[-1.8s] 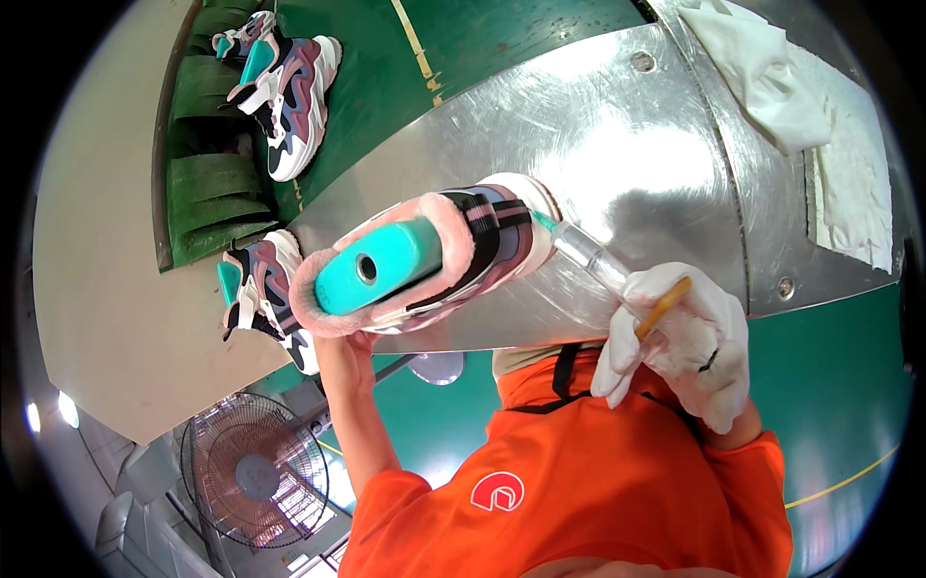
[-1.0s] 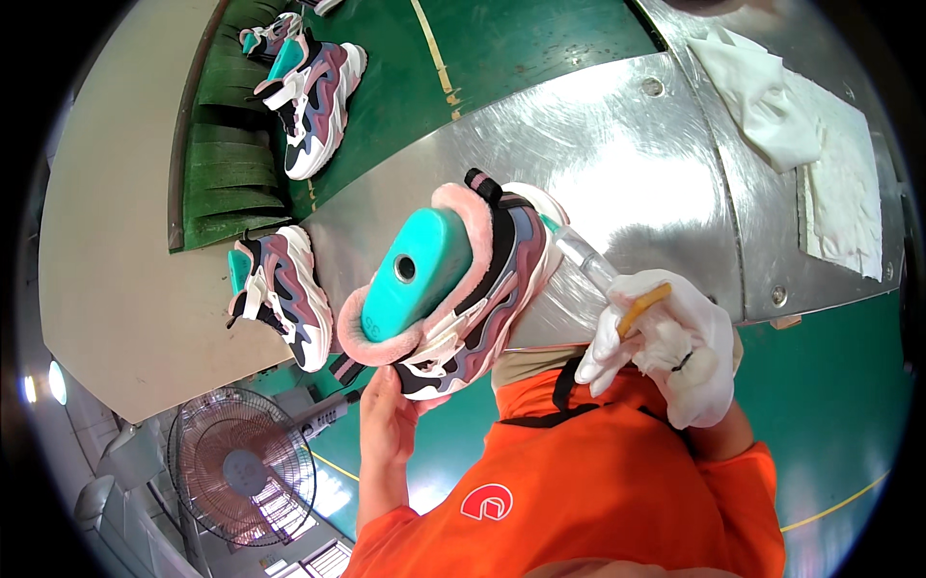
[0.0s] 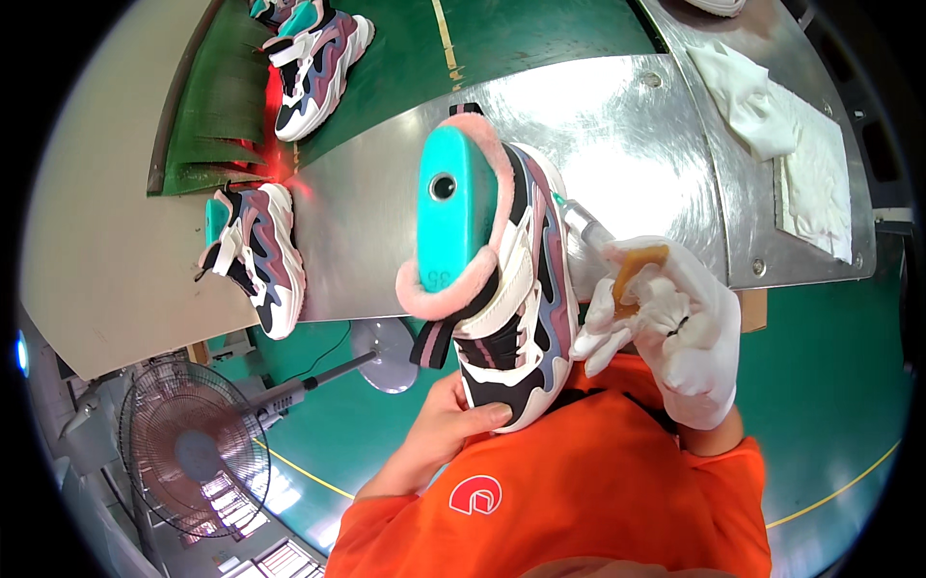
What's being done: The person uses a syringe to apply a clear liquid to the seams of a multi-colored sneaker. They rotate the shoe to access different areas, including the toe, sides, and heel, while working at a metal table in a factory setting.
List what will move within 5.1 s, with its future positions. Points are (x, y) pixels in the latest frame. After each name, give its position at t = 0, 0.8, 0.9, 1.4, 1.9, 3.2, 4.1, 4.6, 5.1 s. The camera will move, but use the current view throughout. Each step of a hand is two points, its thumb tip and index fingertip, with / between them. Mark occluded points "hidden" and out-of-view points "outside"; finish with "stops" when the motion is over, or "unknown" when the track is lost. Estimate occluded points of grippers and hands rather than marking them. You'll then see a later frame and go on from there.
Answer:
multi-colored sneaker with teal last: (499, 282) (459, 224) (455, 233) (411, 132) outside (393, 25) stops
multi-colored sneaker with teal last: hidden outside outside outside outside (497, 173) (422, 262) (425, 265) (441, 267)
clear syringe with teal tip: (589, 228) (683, 202) (705, 189) (779, 171) (784, 190) (776, 198) (414, 212) (448, 204) (496, 207)
left hand: (509, 404)/(514, 369) (382, 320)/(384, 297) (359, 302)/(309, 262) (377, 149)/(363, 122) outside (469, 175)/(390, 63) (409, 344)/(409, 316) (409, 338)/(411, 318) (412, 326)/(405, 316)
right hand: (644, 369)/(601, 251) (677, 416)/(699, 223) (644, 382)/(704, 221) (696, 239)/(761, 187) (675, 243)/(750, 199) (741, 249)/(792, 180) (463, 168)/(470, 188) (513, 164)/(520, 172) (655, 169)/(582, 164)

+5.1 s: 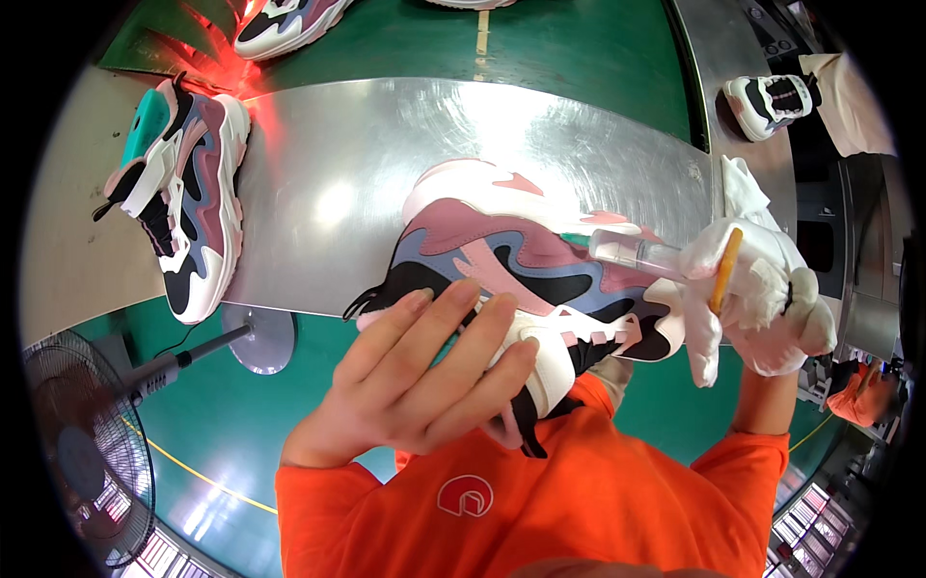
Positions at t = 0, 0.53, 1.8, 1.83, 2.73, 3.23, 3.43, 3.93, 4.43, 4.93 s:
multi-colored sneaker with teal last: (521, 282) (530, 279) (584, 300) (587, 300) (600, 293) (636, 273) (648, 253) (656, 221) (672, 206) (598, 279)
clear syringe with teal tip: (634, 253) (668, 267) (720, 302) (722, 303) (744, 327) (719, 313) (699, 299) (669, 281) (688, 276) (743, 271)
left hand: (495, 348)/(518, 342) (486, 346)/(511, 334) (502, 359)/(505, 341) (505, 361)/(507, 343) (521, 363)/(529, 352) (531, 335)/(552, 280) (520, 303)/(565, 225) (556, 253)/(562, 133) (572, 194)/(560, 92) (518, 353)/(534, 314)
right hand: (823, 333)/(704, 250) (830, 342)/(731, 264) (809, 380)/(730, 308) (807, 380)/(730, 309) (786, 417)/(729, 337) (709, 450)/(705, 335) (672, 443)/(693, 331) (635, 427)/(667, 392) (644, 415)/(680, 340) (675, 367)/(732, 306)

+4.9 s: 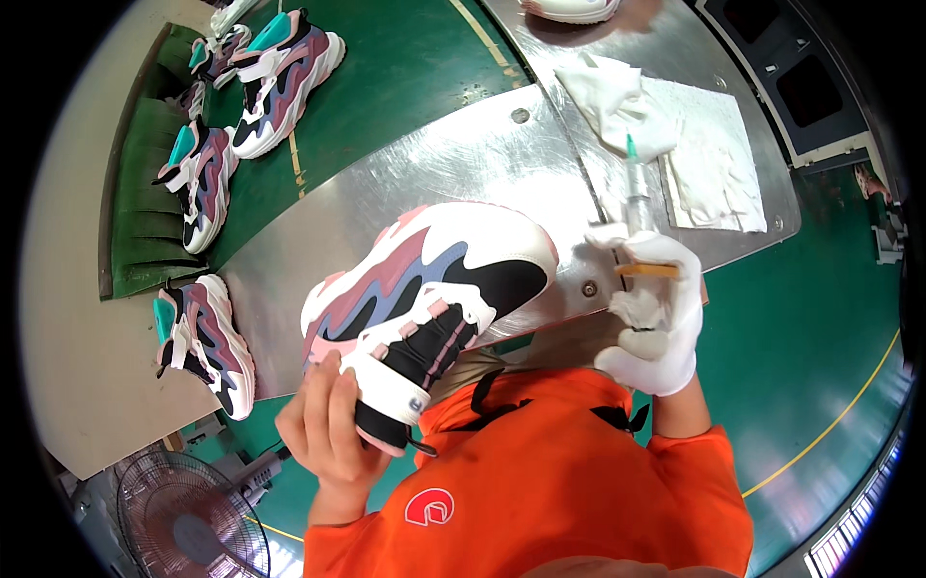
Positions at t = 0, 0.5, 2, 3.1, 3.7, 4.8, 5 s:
multi-colored sneaker with teal last: (422, 311) (429, 305) (440, 304) (440, 311) (441, 319) (406, 266) (413, 297)
clear syringe with teal tip: (637, 195) (623, 175) (620, 276) (629, 201) (678, 123) (619, 17) (589, 16)
left hand: (397, 392)/(340, 369) (395, 386)/(350, 376) (381, 377)/(347, 344) (399, 383)/(364, 352) (424, 390)/(375, 377) (385, 351)/(328, 308) (344, 394)/(328, 308)
right hand: (594, 357)/(636, 250) (556, 321)/(601, 223) (746, 383)/(654, 296) (591, 339)/(617, 261) (612, 217)/(630, 157) (458, 204)/(548, 56) (454, 204)/(539, 52)

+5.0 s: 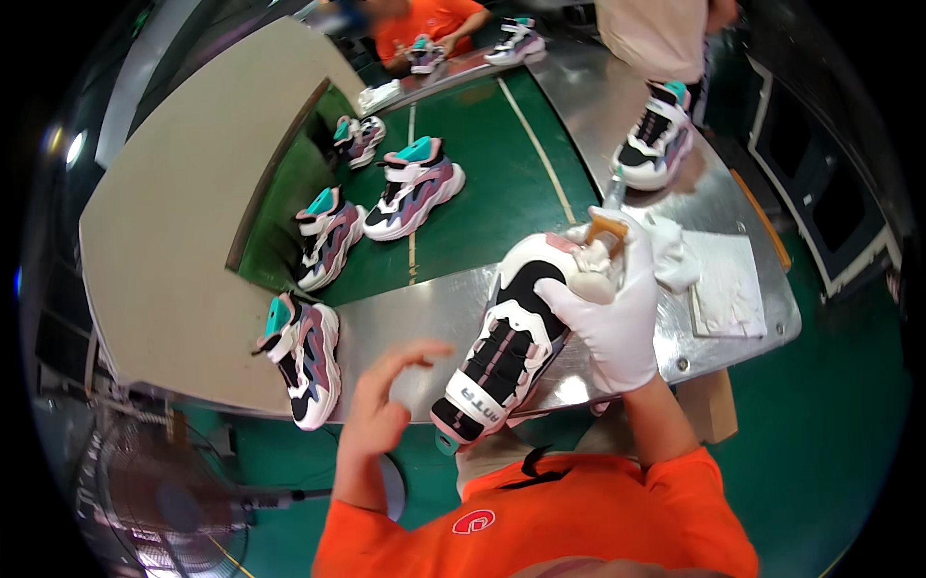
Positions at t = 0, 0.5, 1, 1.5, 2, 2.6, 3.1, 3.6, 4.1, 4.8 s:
multi-colored sneaker with teal last: (509, 335) (494, 345) (482, 357) (492, 364) (477, 364) (445, 342) (438, 342) (447, 352) (455, 361) (461, 360)
clear syringe with teal tip: (613, 195) (717, 221) (658, 252) (586, 287) (555, 292) (486, 280) (476, 295) (496, 316) (510, 346) (547, 361)
left hand: (430, 407)/(442, 344) (495, 296)/(472, 253) (447, 313)/(433, 246) (480, 299)/(482, 242) (468, 306)/(472, 247) (387, 279)/(400, 240) (370, 282)/(387, 259) (370, 283)/(389, 264) (372, 284)/(388, 264) (374, 282)/(391, 270)
right hand: (542, 287)/(591, 214) (650, 328)/(712, 244) (679, 351)/(684, 319) (766, 396)/(656, 303) (737, 404)/(618, 318) (602, 347)/(517, 298) (575, 341)/(493, 306) (591, 352)/(524, 324) (595, 385)/(548, 358) (657, 429)/(574, 366)

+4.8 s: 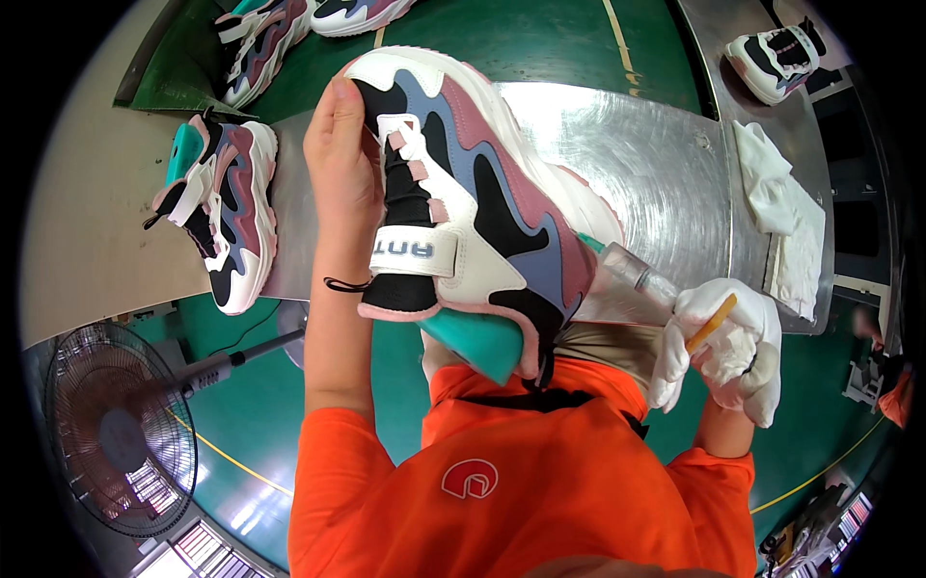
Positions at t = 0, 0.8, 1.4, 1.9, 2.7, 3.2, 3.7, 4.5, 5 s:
multi-colored sneaker with teal last: (470, 217) (439, 224) (431, 193) (415, 219) (429, 256) (448, 273) (489, 292) (509, 277) (457, 267)
clear syringe with teal tip: (637, 275) (639, 262) (639, 246) (646, 240) (627, 248) (629, 256) (638, 263) (646, 264) (733, 213)
left hand: (343, 80)/(375, 64) (337, 107)/(348, 107) (351, 128)/(357, 124) (325, 235)/(325, 184) (340, 325)/(361, 304) (386, 372)/(406, 357) (490, 425)/(494, 374) (504, 421)/(521, 387) (422, 410)/(454, 348)
right hand: (757, 443)/(675, 299) (760, 405)/(666, 284) (705, 352)/(645, 274) (737, 365)/(636, 265) (665, 390)/(643, 270) (661, 368)/(635, 275) (674, 362)/(641, 280) (683, 390)/(657, 280) (668, 325)/(721, 227)

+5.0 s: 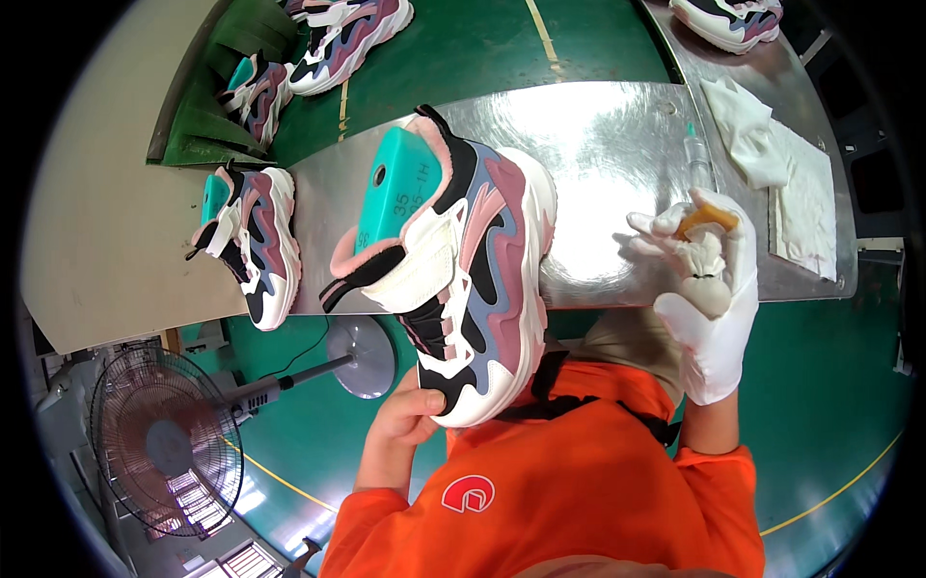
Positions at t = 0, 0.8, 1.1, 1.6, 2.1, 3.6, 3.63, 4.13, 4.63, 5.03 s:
multi-colored sneaker with teal last: (460, 272) (479, 269) (482, 266) (473, 266) (474, 268) (488, 267) (487, 267) (427, 250) (422, 228) (425, 213)
clear syringe with teal tip: (697, 166) (625, 115) (589, 105) (626, 54) hidden (582, 257) (582, 260) (668, 140) (722, 167) (771, 158)
left hand: (432, 404)/(468, 349) (461, 401)/(491, 351) (462, 399)/(491, 352) (454, 399)/(485, 354) (458, 398)/(487, 347) (466, 397)/(496, 349) (462, 396)/(492, 349) (329, 277)/(312, 254) (397, 250)/(348, 169) (369, 242)/(337, 170)
right hand: (649, 297)/(693, 185) (563, 253)/(597, 159) (556, 243)/(570, 163) (578, 152)/(592, 85) (717, 232)/(755, 187) (623, 405)/(599, 291) (626, 406)/(602, 293) (639, 284)/(645, 197) (672, 269)/(707, 197) (695, 273)/(741, 182)

